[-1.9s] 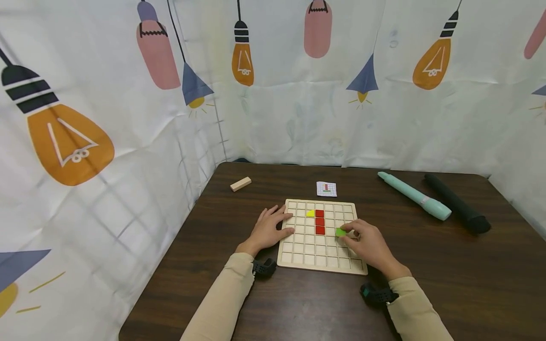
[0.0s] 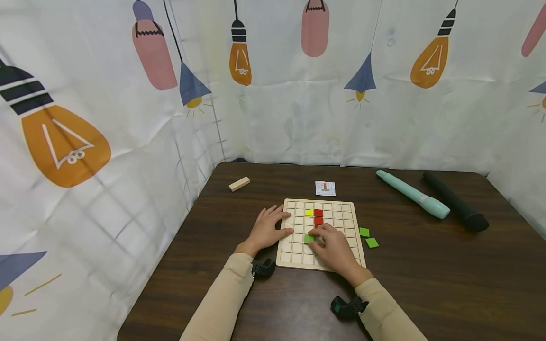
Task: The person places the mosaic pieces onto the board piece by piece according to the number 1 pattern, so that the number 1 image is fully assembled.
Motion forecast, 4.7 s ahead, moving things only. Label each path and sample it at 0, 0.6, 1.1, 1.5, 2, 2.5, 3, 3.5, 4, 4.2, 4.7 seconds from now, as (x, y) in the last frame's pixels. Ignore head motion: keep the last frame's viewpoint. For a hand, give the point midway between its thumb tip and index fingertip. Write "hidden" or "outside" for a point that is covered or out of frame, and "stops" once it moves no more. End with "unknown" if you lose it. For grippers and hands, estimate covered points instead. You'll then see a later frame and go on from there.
right hand: (301, 242) (300, 241) (300, 240) (300, 241) (301, 240) (318, 231) (345, 222) (369, 221) (368, 229) (365, 231) (359, 233)

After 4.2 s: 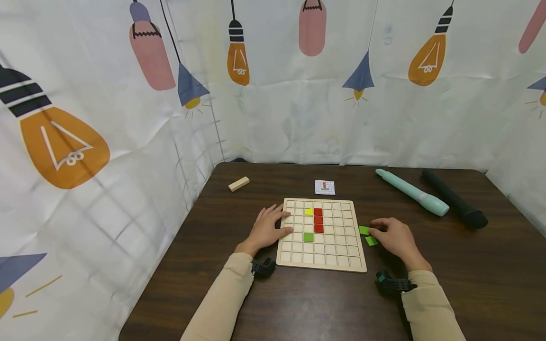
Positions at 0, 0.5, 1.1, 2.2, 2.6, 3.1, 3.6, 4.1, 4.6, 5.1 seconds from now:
green square mosaic tile: (363, 230) (362, 229) (368, 226) (364, 219) (353, 224) (340, 230) (330, 232) (322, 237) stops
right hand: (365, 229) (359, 231) (365, 229) (360, 221) (348, 226) (334, 233) (322, 236) (316, 239) (313, 242) (312, 242)

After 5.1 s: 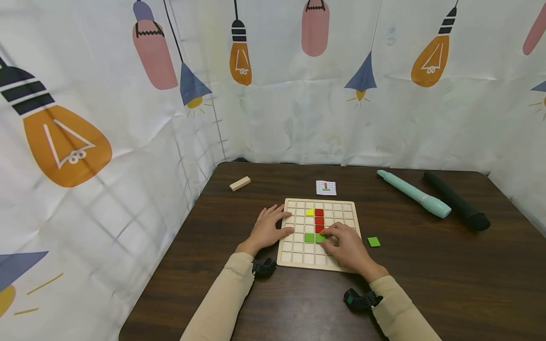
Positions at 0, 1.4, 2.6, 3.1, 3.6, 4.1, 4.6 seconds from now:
green square mosaic tile: (374, 242) (374, 242) (374, 242) (374, 242) (373, 241) (373, 238) (368, 230)
right hand: (313, 242) (318, 236) (370, 229) (372, 238) (367, 243) (369, 241) (363, 233)

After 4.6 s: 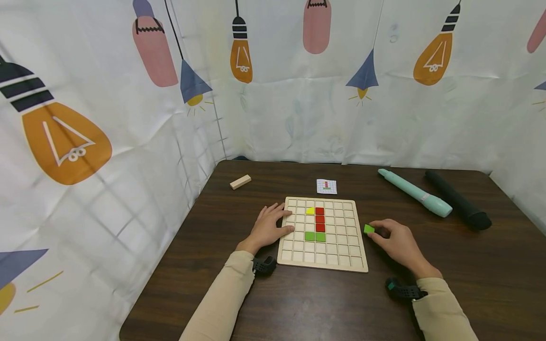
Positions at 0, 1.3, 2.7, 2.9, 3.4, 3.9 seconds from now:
green square mosaic tile: (369, 229) (335, 238) stops
right hand: (363, 232) (328, 241) (324, 240) (324, 239) (328, 235) (334, 230)

